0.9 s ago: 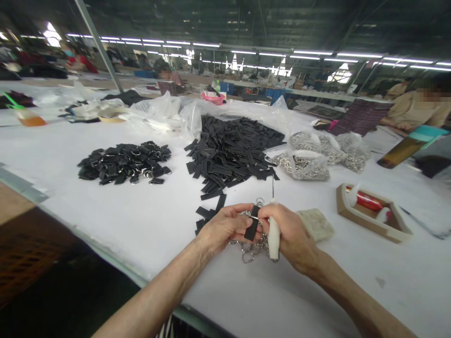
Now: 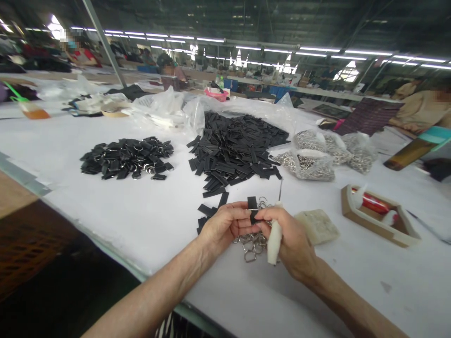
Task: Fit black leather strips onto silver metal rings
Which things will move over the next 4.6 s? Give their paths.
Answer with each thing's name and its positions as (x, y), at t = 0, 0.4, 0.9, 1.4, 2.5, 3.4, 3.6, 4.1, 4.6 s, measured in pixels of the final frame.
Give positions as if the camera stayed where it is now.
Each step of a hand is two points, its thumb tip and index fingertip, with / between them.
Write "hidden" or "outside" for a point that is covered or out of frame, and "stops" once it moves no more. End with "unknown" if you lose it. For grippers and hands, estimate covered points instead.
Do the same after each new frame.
awl with white wrapped handle: (275, 236) (281, 222) (285, 217) (290, 214) (286, 216) (284, 216) (283, 216) (283, 216) (334, 205)
silver metal D-ring: (254, 209) (262, 203) (265, 201) (264, 203) (261, 206) (261, 205) (261, 205) (261, 206) hidden
left hand: (252, 213)/(251, 207) (260, 213)/(257, 212) (267, 217)/(263, 218) (266, 216)/(267, 219) (264, 218)/(266, 218) (266, 218)/(267, 218) (266, 218)/(267, 218) (268, 217)/(266, 217) (265, 212)/(263, 216)
right hand: (262, 224)/(259, 220) (264, 217)/(269, 213) (268, 215)/(275, 210) (269, 213)/(279, 206) (269, 216)/(276, 212) (269, 216)/(273, 212) (269, 216)/(273, 212) (269, 215)/(273, 212) (305, 196)/(302, 201)

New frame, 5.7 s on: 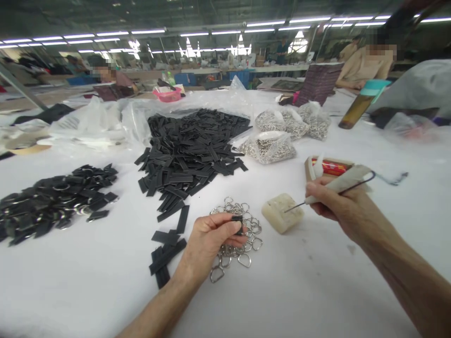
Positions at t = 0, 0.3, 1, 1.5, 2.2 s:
awl with white wrapped handle: (337, 187) (333, 187) (317, 192) (333, 191) (287, 181)
left hand: (240, 222)/(243, 224) (243, 223)/(242, 224) (244, 225)/(245, 227) (244, 230)/(247, 234) (243, 233)/(247, 235)
right hand: (303, 184)/(313, 203) (304, 191)/(312, 205) (295, 199)/(302, 209) (302, 189)/(309, 204) (257, 190)/(266, 202)

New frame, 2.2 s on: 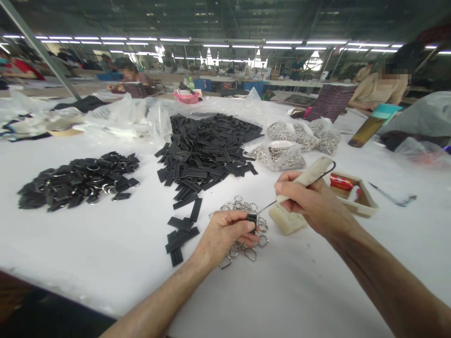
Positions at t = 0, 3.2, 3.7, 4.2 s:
awl with white wrapped handle: (303, 181) hidden (290, 225) (276, 230)
black leather strip: (252, 223) (94, 212) stops
left hand: (257, 224)/(260, 227) (123, 239)/(129, 233) (175, 233)/(188, 230) (171, 230)/(173, 230)

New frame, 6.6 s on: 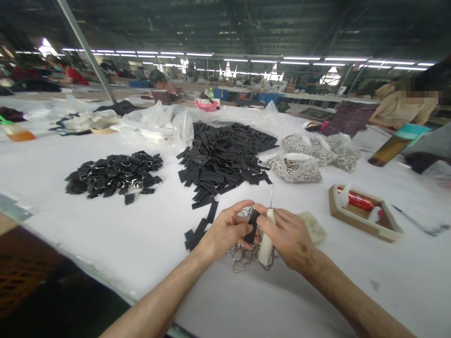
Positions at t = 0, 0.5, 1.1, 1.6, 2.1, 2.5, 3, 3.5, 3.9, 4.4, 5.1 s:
awl with white wrapped handle: (267, 234) (269, 237) (275, 233) (276, 228) (273, 237) (276, 222) (275, 220) (257, 239) (273, 228) (277, 217) (280, 217)
black leather strip: (252, 226) (253, 229) (252, 232) (251, 232) (249, 230) (248, 218) (253, 227) (242, 217) (247, 212) (253, 211) (254, 211)
silver metal D-ring: hidden hidden (254, 213) (257, 213) (254, 216) (250, 211) (254, 208) (244, 213) (253, 207) (256, 205) (256, 204)
left hand: (258, 228)/(257, 203) (257, 232)/(259, 209) (260, 226)/(258, 214) (259, 227)/(257, 212) (255, 223)/(255, 212) (251, 216)/(253, 208) (258, 221)/(262, 218) (243, 213)/(237, 212) (251, 214)/(249, 213) (260, 219)/(261, 222) (258, 217)/(263, 218)
right hand: (265, 225)/(260, 227) (263, 228)/(258, 227) (263, 221)/(259, 215) (263, 217)/(263, 212) (264, 223)/(258, 220) (262, 214)/(263, 209) (259, 217)/(265, 215) (254, 233)/(245, 236) (256, 221)/(260, 216) (262, 218)/(268, 211) (261, 216)/(269, 208)

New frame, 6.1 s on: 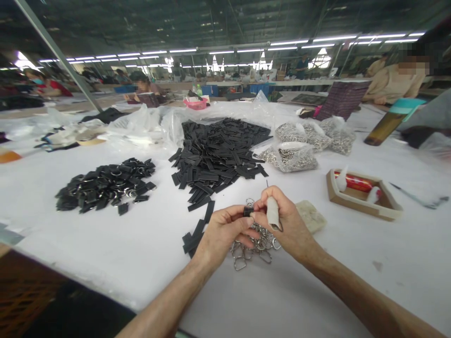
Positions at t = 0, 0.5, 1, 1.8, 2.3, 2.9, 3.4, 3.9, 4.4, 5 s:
awl with white wrapped handle: (273, 209) (271, 210) (271, 210) (271, 211) (269, 211) (270, 212) (269, 213) (269, 212) (334, 185) (352, 195)
left hand: (255, 218)/(260, 214) (254, 218)/(259, 219) (254, 219)/(259, 217) (253, 216)/(253, 219) stops
right hand: (256, 214)/(263, 208) (255, 216)/(260, 209) (256, 216)/(261, 209) (256, 215)/(261, 209) (255, 214)/(261, 209) (255, 214)/(261, 209) (255, 213)/(261, 210) (255, 213)/(261, 210) (306, 181)/(305, 196) (326, 204)/(328, 209)

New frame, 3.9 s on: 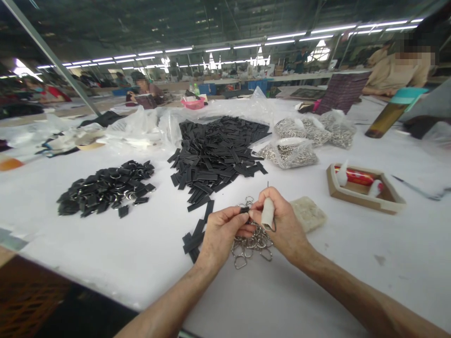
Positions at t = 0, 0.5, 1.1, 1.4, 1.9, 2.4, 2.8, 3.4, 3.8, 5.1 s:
awl with white wrapped handle: (268, 210) (332, 181) (352, 190) (342, 191) (346, 189) (323, 175) (295, 182) (291, 186) (289, 186) (265, 219)
left hand: (253, 215)/(252, 220) (251, 214)/(251, 217) (257, 215)/(254, 218) (258, 216)/(257, 218) (259, 217)/(258, 219) (250, 211)/(252, 216) (246, 209)/(251, 213) (249, 212)/(254, 216) (251, 215)/(256, 221) (245, 213)/(247, 216)
right hand: (253, 212)/(259, 209) (303, 178)/(303, 194) (325, 200)/(327, 205) (322, 202)/(324, 205) (323, 201)/(328, 205) (287, 184)/(297, 192) (269, 187)/(278, 195) (266, 192)/(273, 198) (265, 195)/(272, 200) (248, 213)/(247, 211)

